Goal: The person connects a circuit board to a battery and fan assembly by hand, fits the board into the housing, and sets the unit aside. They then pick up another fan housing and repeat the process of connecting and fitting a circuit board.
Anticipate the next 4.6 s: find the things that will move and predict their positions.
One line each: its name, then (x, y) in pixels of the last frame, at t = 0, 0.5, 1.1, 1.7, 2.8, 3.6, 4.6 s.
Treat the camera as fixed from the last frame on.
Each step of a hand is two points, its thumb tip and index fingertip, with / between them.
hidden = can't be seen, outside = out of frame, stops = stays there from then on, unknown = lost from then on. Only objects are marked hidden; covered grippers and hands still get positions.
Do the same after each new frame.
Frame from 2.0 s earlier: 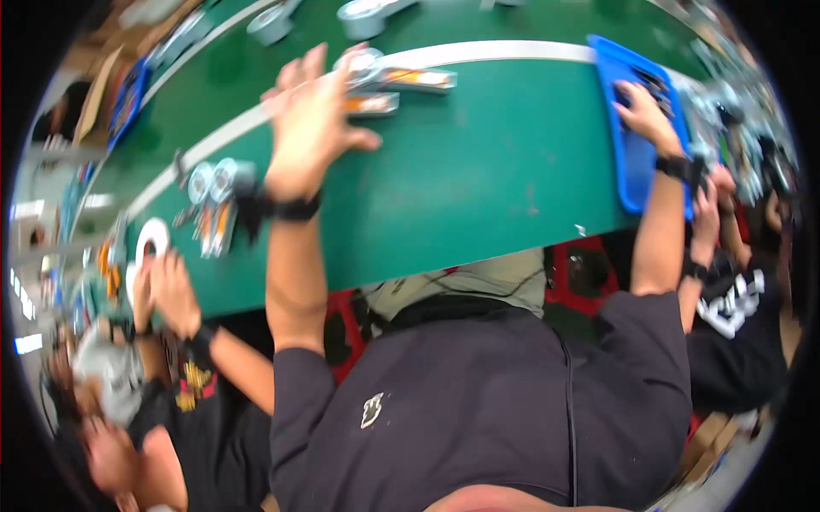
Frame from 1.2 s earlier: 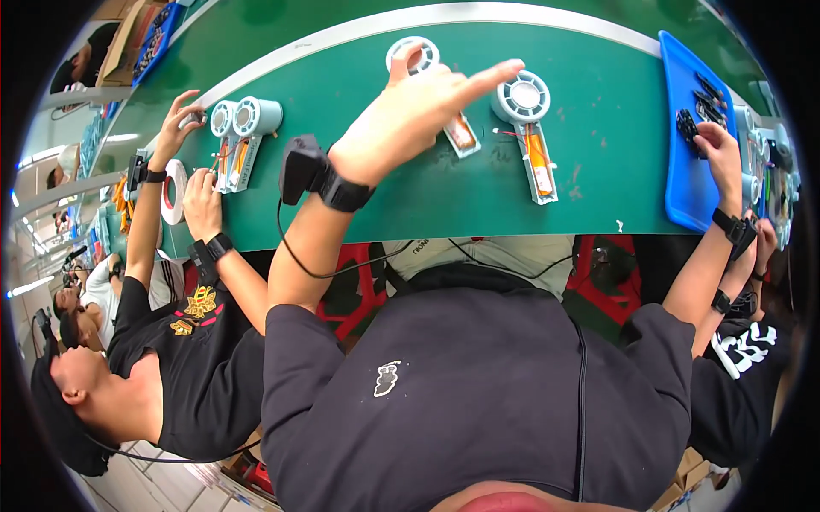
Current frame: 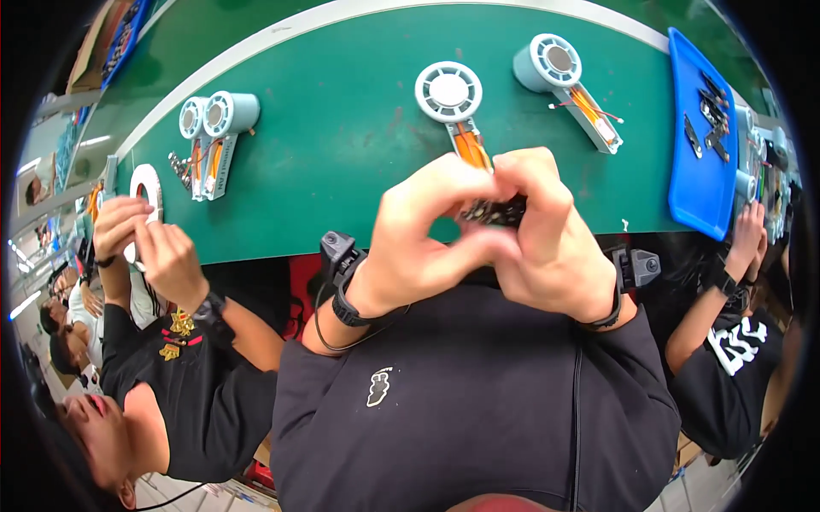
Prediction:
narrow black circuit board: (493, 211) (473, 217) (425, 164) hidden hidden (417, 135) (437, 142)
left hand: (502, 238)/(503, 191) (463, 212)/(466, 198) (449, 163)/(456, 157) (419, 128)/(439, 106) unknown
right hand: (480, 228)/(497, 150) (464, 239)/(468, 185) (475, 159)/(470, 144) (475, 130)/(468, 119) (488, 155)/(474, 147) (482, 131)/(468, 118) (463, 131)/(455, 126)

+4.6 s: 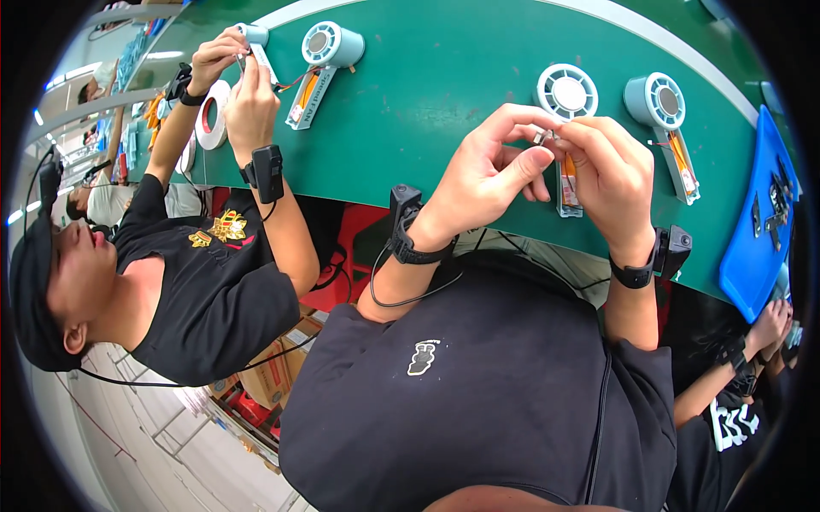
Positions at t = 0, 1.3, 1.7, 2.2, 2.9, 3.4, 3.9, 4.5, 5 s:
narrow black circuit board: (541, 138) (533, 133) (539, 135) (546, 142) (548, 152) (542, 151) (537, 156) (523, 144) (524, 142)
left hand: (549, 154)/(554, 125) (547, 150)/(544, 118) (550, 154)/(549, 123) (553, 155)/(554, 130) (557, 168)/(559, 151) (551, 161)/(555, 143) (550, 172)/(541, 108) (531, 159)/(542, 122) (542, 163)/(545, 125)
right hand: (566, 136)/(562, 129) (566, 136)/(565, 128) (559, 134)/(561, 126) (564, 140)/(569, 137) (567, 141)/(582, 137) (561, 144)/(572, 137) (554, 167)/(557, 148) (567, 156)/(560, 134) (561, 151)/(554, 137)

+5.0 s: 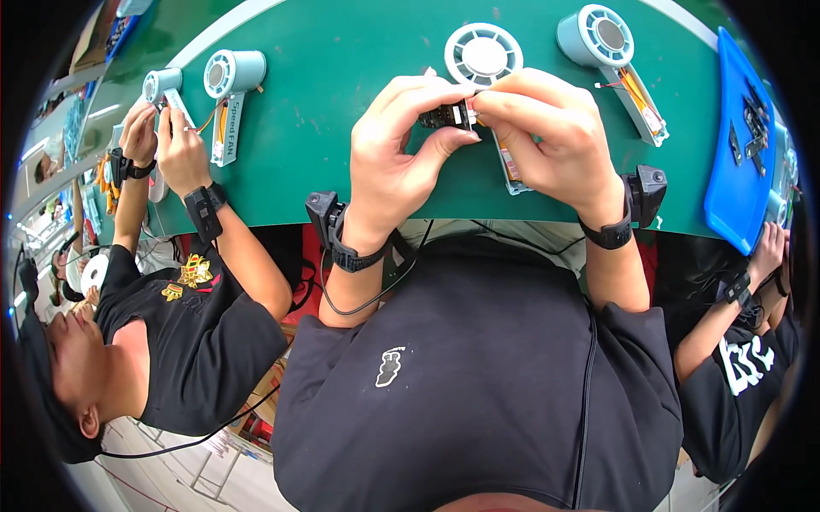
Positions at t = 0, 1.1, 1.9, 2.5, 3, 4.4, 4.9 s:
light blue handheld fan housing with battery: (492, 92) (492, 92) (497, 99) (499, 97) (506, 98) (520, 108) (496, 96)
narrow black circuit board: (447, 116) (437, 116) (473, 113) (477, 121) (498, 184) (553, 105) (530, 101)
left hand: (475, 134)/(466, 91) (445, 128)/(448, 99) (477, 135)/(476, 94) (482, 144)/(482, 103) (503, 151)/(502, 111) (514, 97)/(520, 92) (471, 96)/(485, 90)
right hand: (494, 115)/(481, 102) (511, 117)/(516, 108) (499, 110)/(496, 95) (499, 113)/(506, 105) (531, 147)/(549, 143) (547, 115)/(539, 85) (525, 109)/(520, 74)

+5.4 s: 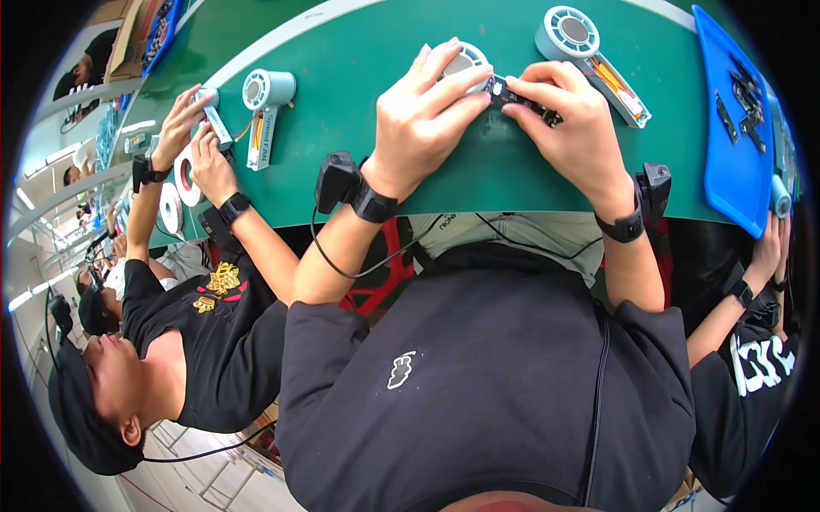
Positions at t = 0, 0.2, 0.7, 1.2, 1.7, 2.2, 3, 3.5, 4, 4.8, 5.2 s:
light blue handheld fan housing with battery: (491, 87) (488, 89) (439, 12) outside hidden hidden hidden hidden hidden hidden hidden
light blue handheld fan housing with battery: (588, 64) (588, 64) (588, 58) (581, 69) (581, 69) (581, 69) (581, 69) (581, 69) (581, 69) (575, 96) (568, 98)
narrow black circuit board: (527, 102) (521, 102) (480, 18) outside hidden hidden hidden hidden hidden hidden hidden
narrow black circuit board: (725, 116) (725, 116) (725, 116) (725, 116) (650, 101) (522, 75) (534, 104) (503, 98) (520, 100) (535, 109) (541, 106)
left hand: (473, 104)/(480, 94) (474, 104)/(478, 95) (423, 11)/(427, 9) (412, 56)/(407, 29) (540, 145)/(542, 98) (526, 91)/(529, 36) (544, 122)/(542, 89) (519, 102)/(524, 72) (532, 116)/(536, 78) (552, 125)/(546, 91) (543, 115)/(547, 88)
right hand: (517, 111)/(514, 84) (520, 106)/(508, 81) (593, 89)/(592, 51) (668, 97)/(674, 75) (669, 130)/(672, 116) (558, 105)/(555, 82) (553, 93)/(563, 91) (580, 97)/(578, 80) (566, 95)/(563, 91) (562, 103)/(557, 101) (558, 104)/(553, 95)

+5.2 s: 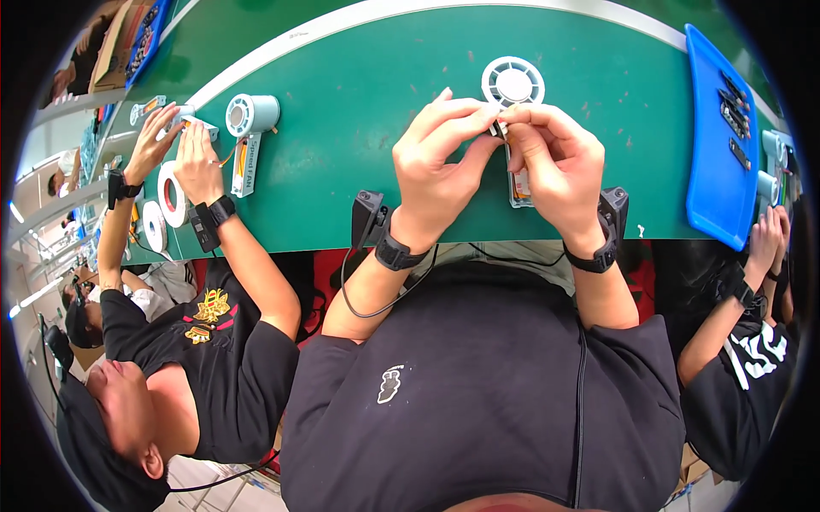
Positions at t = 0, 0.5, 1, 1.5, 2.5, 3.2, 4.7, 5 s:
light blue handheld fan housing with battery: (515, 120) (514, 120) (522, 125) (538, 134) (528, 136) (524, 117) (530, 117) (545, 128)
narrow black circuit board: (495, 128) (444, 102) (475, 143) (515, 124) (457, 121) (574, 138) (564, 134) (570, 157)
left hand: (496, 136)/(497, 112) (471, 107)/(469, 76) (459, 142)/(489, 118) (512, 173)/(527, 146) (522, 162)/(531, 135) (546, 127)/(540, 121) (525, 129)/(524, 122) (533, 117)/(536, 118)
right hand: (509, 125)/(504, 118) (498, 132)/(507, 117) (522, 149)/(513, 139) (546, 155)/(538, 150) (554, 154)/(548, 144) (586, 135)/(585, 121) (564, 130)/(556, 104) (573, 146)/(557, 118)

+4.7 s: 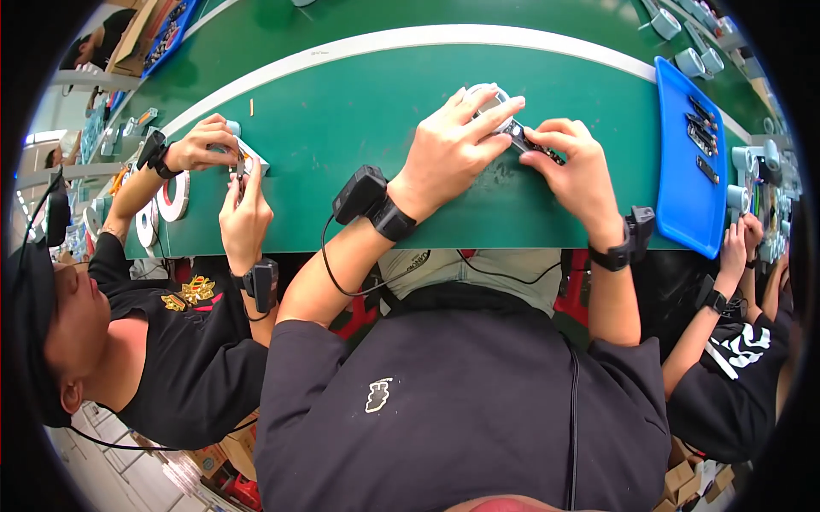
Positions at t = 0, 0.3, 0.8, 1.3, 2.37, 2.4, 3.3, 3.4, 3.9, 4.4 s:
light blue handheld fan housing with battery: (506, 125) (519, 139) outside outside stops
light blue handheld fan housing with battery: (241, 146) (241, 146) (241, 146) (241, 146) (241, 146) (241, 146) (241, 146) (241, 146) (241, 146) (486, 86)
narrow black circuit board: (536, 145) (539, 161) outside outside stops
narrow black circuit board: hidden hidden (713, 128) hidden (608, 232) (599, 229) (521, 125) (538, 126) (402, 97) (326, 94)
narrow black circuit board: (240, 169) (240, 169) (240, 169) (240, 169) (240, 169) (240, 169) (240, 169) (240, 169) (496, 110) (523, 88)
left hand: (504, 147)/(504, 142) (512, 139)/(515, 141) outside (488, 87)/(496, 83) (583, 242)/(576, 233) (578, 239)/(571, 229) (505, 160)/(503, 147) (512, 165)/(516, 148) (347, 102)/(336, 71) (470, 99)/(495, 51)
right hand: (539, 153)/(533, 130) (548, 169)/(535, 145) (706, 135)/(709, 117) (641, 94)/(631, 76) (734, 144)/(740, 134) (740, 155)/(743, 144) (594, 100)/(573, 63) (551, 131)/(529, 81) (484, 88)/(493, 65) (532, 59)/(536, 45)

